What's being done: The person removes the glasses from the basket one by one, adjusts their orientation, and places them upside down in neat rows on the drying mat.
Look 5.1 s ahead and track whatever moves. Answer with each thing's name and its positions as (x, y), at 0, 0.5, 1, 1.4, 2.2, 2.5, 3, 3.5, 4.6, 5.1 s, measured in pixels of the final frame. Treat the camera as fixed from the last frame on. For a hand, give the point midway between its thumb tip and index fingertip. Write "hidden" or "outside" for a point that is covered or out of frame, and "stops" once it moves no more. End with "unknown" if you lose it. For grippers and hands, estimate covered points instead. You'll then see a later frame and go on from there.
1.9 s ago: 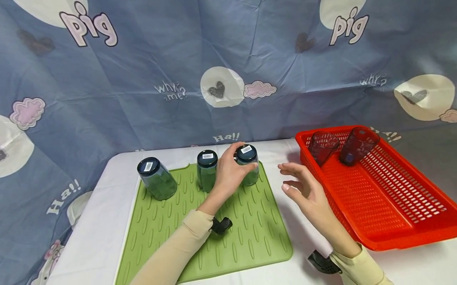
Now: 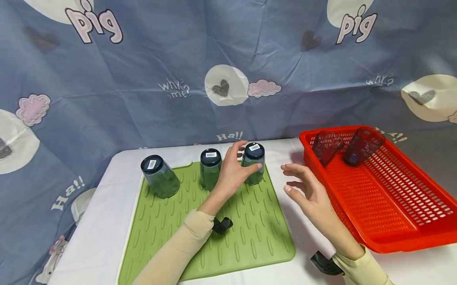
left hand: (249, 153) (248, 161) (241, 174) (226, 183) (215, 201) (214, 204) (213, 206) (214, 206) stops
right hand: (280, 177) (279, 178) (277, 179) (276, 180) (275, 181) (276, 182) (286, 187) (313, 184) (337, 146) (340, 140)

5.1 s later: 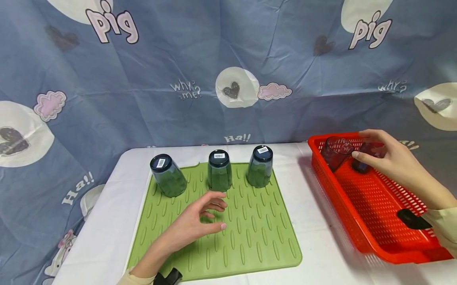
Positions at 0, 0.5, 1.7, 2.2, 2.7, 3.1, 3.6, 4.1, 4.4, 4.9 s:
dark blue translucent glass: (336, 153) (336, 153) (336, 153) (338, 153) (342, 154) (346, 153) (350, 152) (353, 148) (355, 147) (363, 143)
left hand: (222, 210) (224, 213) (225, 217) stops
right hand: (351, 145) (343, 145) (333, 146) (332, 147) (336, 147) (344, 144) (351, 144) (354, 141) (357, 138) (366, 134)

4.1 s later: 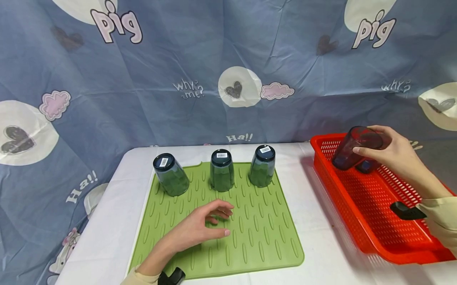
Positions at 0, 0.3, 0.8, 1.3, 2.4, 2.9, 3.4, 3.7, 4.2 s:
dark blue translucent glass: (356, 148) (358, 146) (366, 143) (369, 142) (355, 149) (345, 156) (336, 161) (327, 164) (314, 170)
right hand: (357, 141) (360, 137) (370, 133) (376, 136) (374, 143) (364, 149) (352, 156) (342, 159) (329, 165)

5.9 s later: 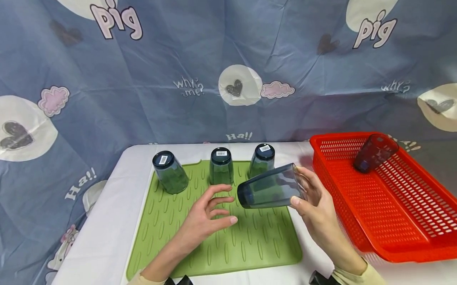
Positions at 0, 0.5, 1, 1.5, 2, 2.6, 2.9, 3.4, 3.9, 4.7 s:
dark blue translucent glass: (271, 189) (260, 198) (254, 203) (254, 203) (253, 203) (251, 203) (249, 202) (244, 205) (237, 205) (225, 208)
left hand: (229, 202) (232, 205) (233, 206) (231, 207) (231, 207) (228, 204) (224, 202) (220, 201) (214, 200) (203, 193)
right hand: (288, 182) (278, 191) (271, 196) (271, 198) (271, 197) (271, 195) (279, 189) (287, 184) stops

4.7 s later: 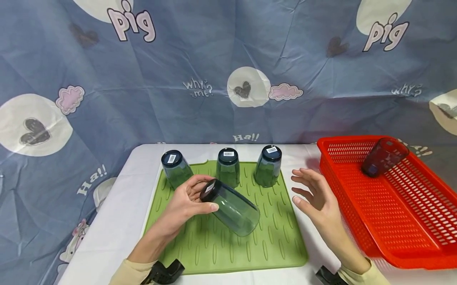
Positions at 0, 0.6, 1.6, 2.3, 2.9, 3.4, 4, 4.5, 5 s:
dark blue translucent glass: (231, 207) (219, 204) (209, 202) (182, 207) (169, 214) stops
left hand: (210, 192) (206, 190) (203, 191) (176, 193) (162, 201) (161, 204) stops

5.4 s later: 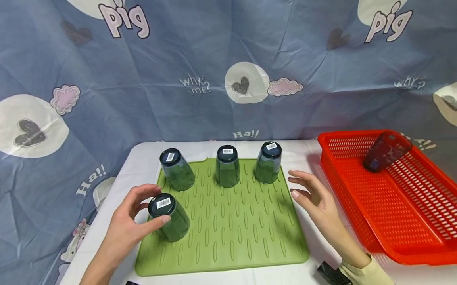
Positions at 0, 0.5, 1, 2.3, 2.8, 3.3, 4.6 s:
left hand: (158, 201) (166, 192) (207, 198) (229, 208) (232, 213) (236, 217) (234, 218)
right hand: (287, 183) (287, 184) (288, 183) (292, 183) (297, 184) (326, 187) (381, 149)

